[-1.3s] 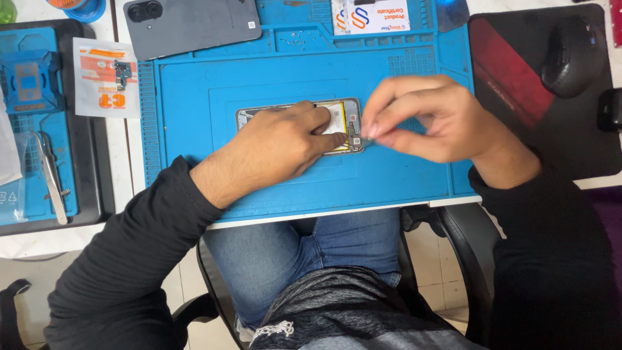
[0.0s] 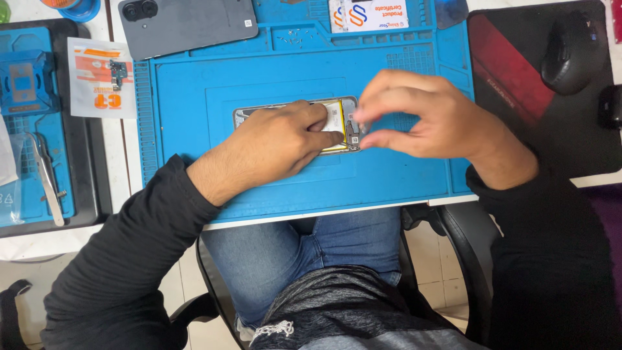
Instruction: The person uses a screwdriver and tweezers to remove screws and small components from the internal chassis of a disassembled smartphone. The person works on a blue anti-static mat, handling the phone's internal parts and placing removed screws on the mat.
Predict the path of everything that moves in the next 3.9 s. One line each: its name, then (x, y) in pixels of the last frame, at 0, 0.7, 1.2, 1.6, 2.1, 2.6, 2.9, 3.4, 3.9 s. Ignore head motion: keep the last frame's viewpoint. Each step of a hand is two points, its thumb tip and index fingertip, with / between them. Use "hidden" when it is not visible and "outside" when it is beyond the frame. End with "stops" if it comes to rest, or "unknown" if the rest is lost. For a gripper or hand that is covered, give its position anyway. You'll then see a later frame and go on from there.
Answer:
red-capped precision screwdriver: (364, 126) (402, 58) (385, 50) (401, 47) (401, 41) (426, 29) (461, 31) (460, 38) (456, 31)
metal tweezers: hidden (228, 103) (273, 40) (193, 72) (237, 56) (248, 35) (190, 54) (180, 71) (168, 90)
left hand: (319, 148)/(341, 138) (313, 125)/(331, 117) (264, 44)/(271, 33) (266, 55)/(293, 28) (272, 58)/(308, 32) (237, 44)/(238, 21) (192, 63)/(180, 42) (192, 76)/(171, 53) (166, 166)/(160, 131)
right hand: (366, 146)/(358, 114) (394, 70)/(410, 2) (388, 75)/(372, 57) (405, 73)/(390, 58) (405, 66)/(388, 52) (423, 43)/outside (457, 19)/outside (450, 8)/outside (337, 146)/(317, 75)

